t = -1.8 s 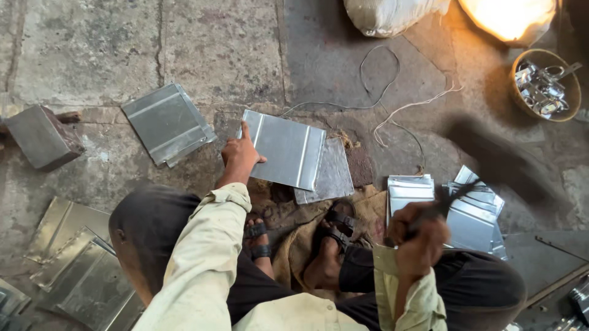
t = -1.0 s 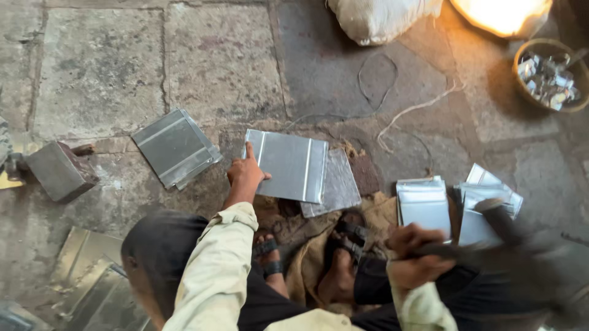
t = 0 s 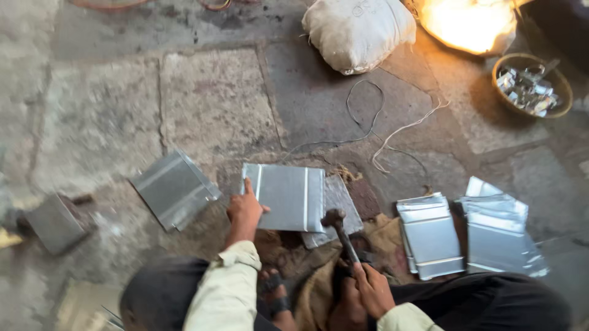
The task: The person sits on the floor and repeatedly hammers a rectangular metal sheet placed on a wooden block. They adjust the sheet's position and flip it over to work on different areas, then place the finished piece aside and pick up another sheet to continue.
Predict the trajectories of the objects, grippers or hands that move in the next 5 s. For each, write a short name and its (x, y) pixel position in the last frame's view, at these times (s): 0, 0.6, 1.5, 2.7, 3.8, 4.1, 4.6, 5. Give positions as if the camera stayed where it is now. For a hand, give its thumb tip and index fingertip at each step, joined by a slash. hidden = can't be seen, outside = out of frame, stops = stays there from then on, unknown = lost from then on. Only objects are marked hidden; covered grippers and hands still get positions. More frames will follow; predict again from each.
ball-peen hammer: (344, 239) (352, 220) (358, 217) (372, 200) (348, 187) (331, 181) (337, 175) (348, 183)
ribbed rectangular metal sheet: (283, 198) (282, 192) (295, 175) (306, 211) (295, 216) stops
left hand: (269, 207)/(243, 175) (267, 203)/(242, 172) (265, 162)/(262, 155) (282, 214)/(279, 181) (290, 224)/(291, 182) stops
right hand: (354, 263)/(355, 273) (358, 250)/(357, 256) (372, 227)/(358, 244) (372, 223)/(365, 237) (350, 213)/(346, 222) (335, 202)/(337, 206) (343, 200)/(346, 210) (354, 217)/(354, 222)

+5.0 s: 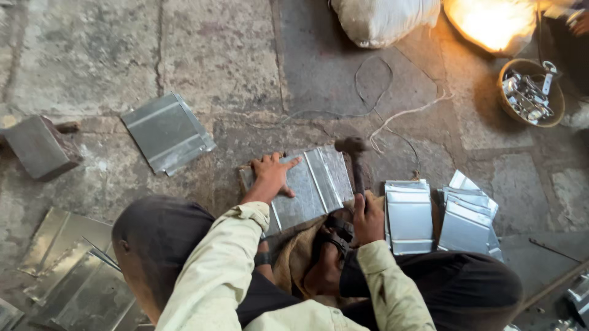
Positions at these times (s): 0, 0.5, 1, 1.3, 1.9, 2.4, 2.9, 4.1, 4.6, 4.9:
ball-peen hammer: (356, 167) (348, 184) (356, 182) (346, 187) (372, 188) (348, 189) (369, 181) (355, 185) (343, 182) (332, 184)
ribbed rectangular metal sheet: (296, 188) (295, 189) (291, 188) (288, 187) (286, 181) (284, 182) (299, 169) (300, 142) stops
left hand: (293, 202)/(299, 160) (294, 198)/(298, 157) (292, 194)/(291, 154) (293, 191)/(289, 152) (292, 184)/(282, 147) (292, 182)/(278, 146) (291, 162)/(267, 152) (288, 147)/(270, 147) stops
right hand: (356, 202)/(355, 207) (350, 206)/(352, 208) (363, 208)/(362, 213) (357, 210)/(358, 211) (364, 213)/(362, 213) (356, 212)/(356, 216) (371, 210)/(365, 218) (352, 211)/(352, 214) (350, 208)/(350, 214) (340, 210)/(341, 216)

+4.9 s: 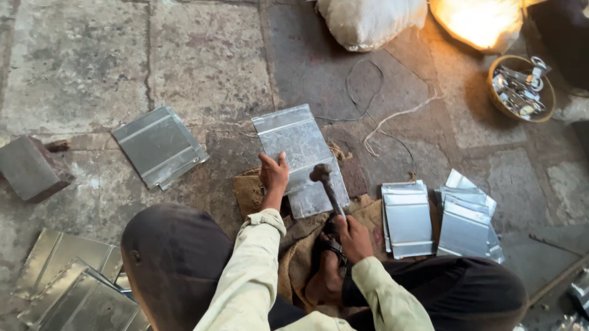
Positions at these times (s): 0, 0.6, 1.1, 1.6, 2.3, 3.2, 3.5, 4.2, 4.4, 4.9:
ball-peen hammer: (329, 191) (321, 200) (319, 194) (314, 203) (399, 183) (343, 187) (343, 191) (338, 185) (335, 190) (346, 190)
ribbed rectangular metal sheet: (294, 147) (300, 147) (300, 144) (301, 146) (276, 149) (272, 150) (238, 125) (37, 304) (55, 286) (55, 286)
left hand: (284, 152)/(266, 153) (287, 151)/(270, 151) (281, 149)/(270, 148) (282, 152)/(267, 149) (257, 152)/(242, 148) (251, 152)/(232, 148) (223, 136)/(210, 133) outside (137, 286)/(123, 282) (180, 190)/(154, 178)
right hand: (340, 218)/(341, 223) (333, 226)/(335, 230) (330, 221)/(333, 229) (327, 226)/(331, 232) (389, 215)/(377, 224) (349, 213)/(348, 221) (336, 208)/(340, 227) (334, 215)/(337, 224) (332, 220)/(335, 225) (338, 219)/(341, 229)

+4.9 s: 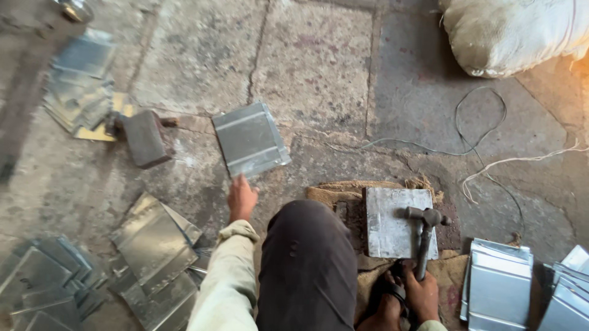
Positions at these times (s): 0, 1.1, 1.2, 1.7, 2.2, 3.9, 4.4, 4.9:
ball-peen hammer: (425, 237) (409, 238) (409, 237) (413, 242) (459, 247) (414, 232) outside outside
ribbed rectangular metal sheet: (250, 140) (290, 58) (331, 22) (399, 207) (378, 224) (361, 197) stops
left hand: (256, 187)/(239, 171) (272, 89)/(273, 82) (298, 79)/(299, 73) (376, 209)/(392, 201) (369, 239)/(367, 218) (329, 164)/(327, 157) stops
right hand: (407, 267)/(407, 278) (396, 269)/(400, 280) (396, 270)/(398, 281) (396, 270)/(396, 271) (436, 267)/(428, 272) (421, 268)/(416, 270) outside outside

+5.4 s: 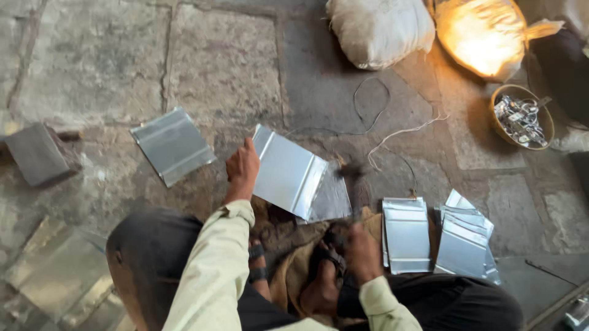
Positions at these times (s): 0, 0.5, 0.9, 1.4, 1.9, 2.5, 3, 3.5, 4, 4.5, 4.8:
ball-peen hammer: (353, 193) (404, 231) (477, 208) (349, 203) (335, 204) (375, 199) (480, 209) (393, 165) (340, 189) (360, 184) (368, 168)
ribbed rectangular metal sheet: (287, 172) (287, 170) (285, 169) (286, 171) (284, 172) (284, 174) (285, 177) (284, 180) (278, 181) stops
left hand: (249, 147)/(245, 141) (250, 148)/(247, 144) (248, 149)/(244, 144) (248, 151)/(244, 145) (246, 153)/(242, 148) (246, 157)/(242, 149) (249, 156)/(246, 150) (247, 160)/(244, 151) (243, 159)/(242, 155) stops
right hand: (358, 228)/(350, 230) (373, 242)/(365, 243) (377, 245)/(367, 248) (355, 238)/(348, 250) (348, 234)/(344, 235) (363, 222)/(356, 222) (427, 228)/(405, 224) (396, 208)/(377, 218) (348, 214)/(342, 223) (362, 208)/(357, 213) (366, 203)/(357, 216)

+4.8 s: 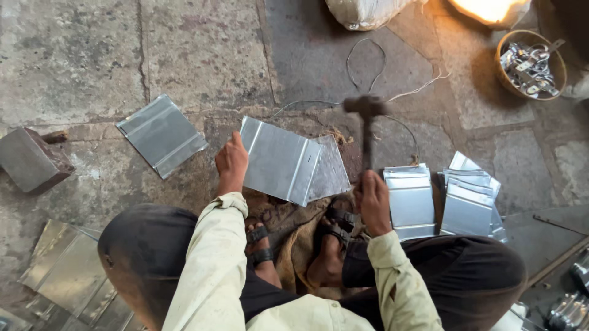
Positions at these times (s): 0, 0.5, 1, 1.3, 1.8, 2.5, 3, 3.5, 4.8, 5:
ball-peen hammer: (366, 138) (367, 148) (347, 164) (342, 185) (364, 192) (350, 186) (347, 178) (363, 176) (361, 179) (358, 183)
ribbed rectangular metal sheet: (278, 161) (279, 157) (279, 159) (282, 159) (287, 160) (280, 152) (275, 140) (298, 161) (303, 172) (300, 171)
left hand: (237, 142)/(235, 137) (237, 139)/(233, 136) (238, 142)/(234, 136) (241, 143)/(237, 135) (245, 145)/(235, 131) (238, 141)/(232, 135) (239, 137)/(223, 127) (282, 188)/(263, 168) (310, 167)/(300, 152) (278, 156)/(254, 139)
right hand: (366, 175)/(357, 188) (372, 186)/(363, 199) (357, 199)/(353, 212) (351, 213)/(348, 223) (369, 222)/(361, 230) (354, 220)/(352, 228) (351, 201)/(343, 217) (357, 197)/(349, 213) (359, 207)/(351, 220) (356, 212)/(350, 225)

